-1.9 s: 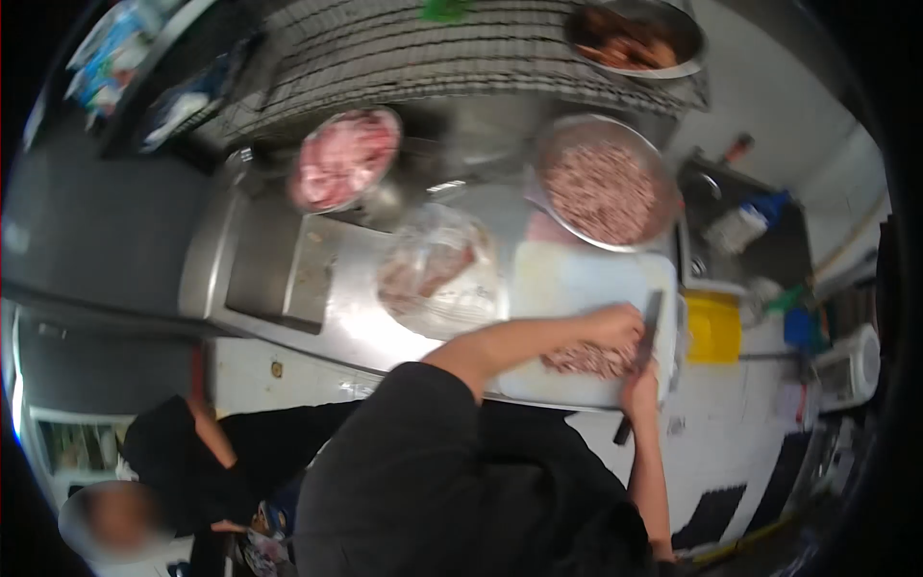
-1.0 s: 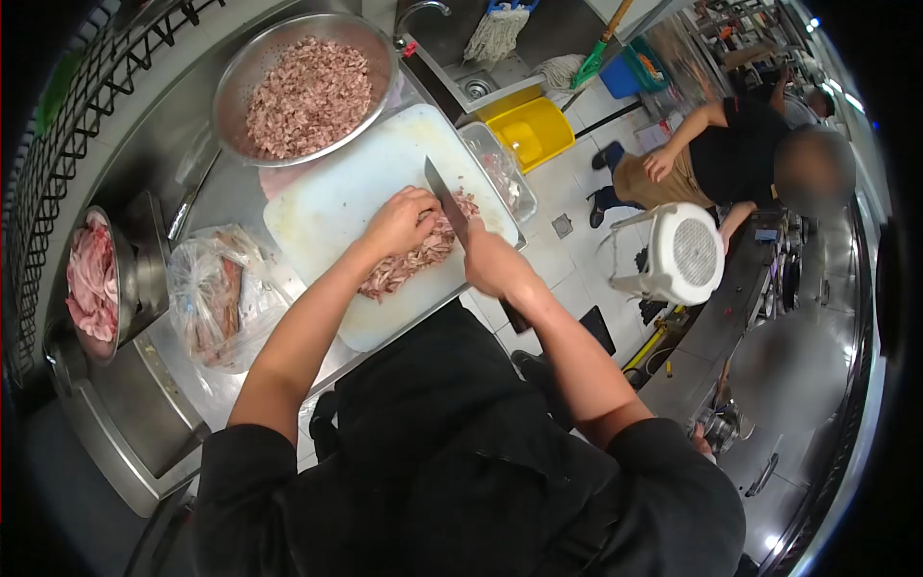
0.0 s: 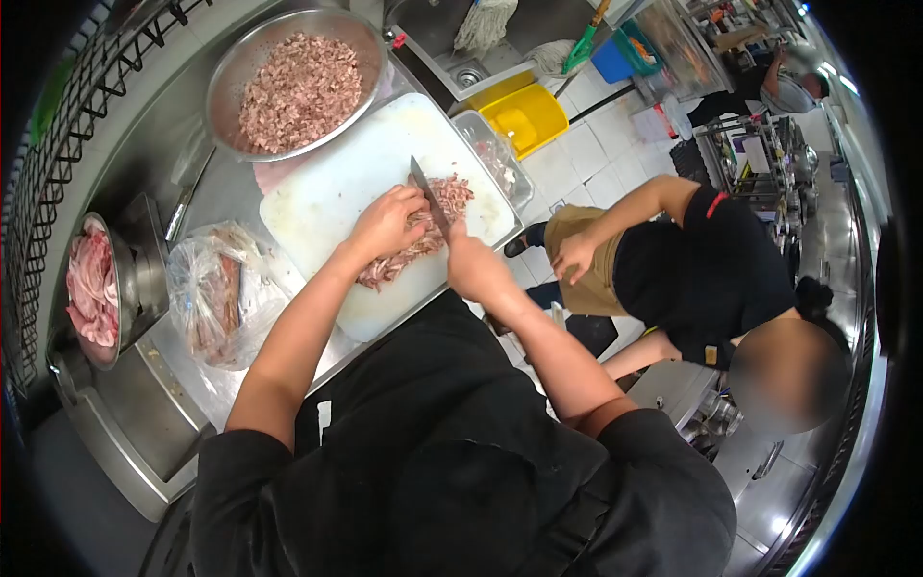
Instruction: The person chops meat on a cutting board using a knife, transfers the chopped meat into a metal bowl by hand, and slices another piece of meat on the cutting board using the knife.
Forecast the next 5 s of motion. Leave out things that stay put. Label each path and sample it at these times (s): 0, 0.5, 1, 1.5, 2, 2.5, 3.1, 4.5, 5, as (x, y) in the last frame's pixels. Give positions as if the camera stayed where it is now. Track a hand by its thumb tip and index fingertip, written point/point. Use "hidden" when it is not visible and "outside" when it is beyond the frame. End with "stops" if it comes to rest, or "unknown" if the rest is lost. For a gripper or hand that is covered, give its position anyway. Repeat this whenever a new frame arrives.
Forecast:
kitchen knife with black handle: (444, 228) (455, 211) (455, 216) (431, 215) (429, 214) (430, 219) (426, 218) (421, 236) (407, 235)
pile of meat strips: (404, 251) (411, 245) (405, 243) (400, 252) (398, 253) (397, 252) (396, 254) (390, 260) (387, 263)
left hand: (422, 221)/(425, 205) (425, 229)/(424, 214) (413, 203)/(415, 197) (418, 223)/(419, 209) (410, 220)/(412, 212) (401, 213)/(403, 207) (405, 215)/(406, 210) (398, 228)/(396, 220) (395, 230)/(395, 222)
right hand: (455, 246)/(457, 231) (459, 225)/(470, 210) (463, 228)/(473, 222) (442, 245)/(446, 228) (443, 235)/(445, 225) (442, 237)/(447, 227) (443, 242)/(443, 229) (433, 259)/(438, 243) (416, 264)/(424, 250)

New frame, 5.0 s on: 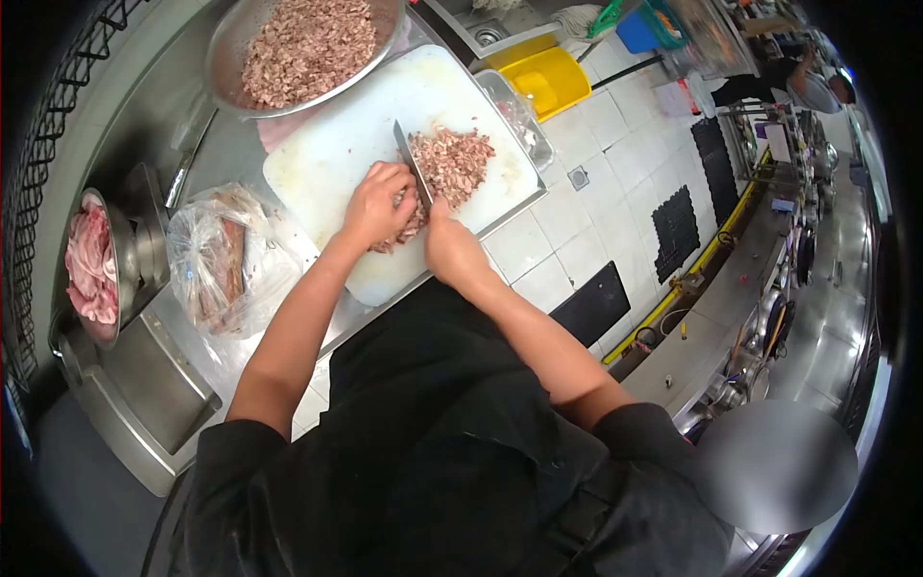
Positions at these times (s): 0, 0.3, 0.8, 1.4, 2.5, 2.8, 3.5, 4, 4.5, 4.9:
kitchen knife with black handle: (424, 195) (428, 194) (419, 183) (416, 188) (428, 204) (428, 201) (424, 201) (426, 222) (413, 193) (406, 199)
left hand: (411, 189)/(411, 180) (400, 186)/(398, 177) (399, 190)/(400, 183) (399, 193)/(398, 185) (375, 174)/(376, 162) (401, 220)/(393, 176) (409, 231)/(386, 180) (396, 209)/(393, 189) (390, 208)/(388, 193) (388, 204)/(386, 192)
right hand: (434, 225)/(442, 210) (444, 210)/(450, 196) (436, 204)/(435, 190) (420, 206)/(431, 194) (437, 222)/(446, 208) (439, 222)/(448, 208) (435, 221)/(444, 211) (446, 247)/(448, 226) (429, 213)/(434, 199) (417, 219)/(425, 204)

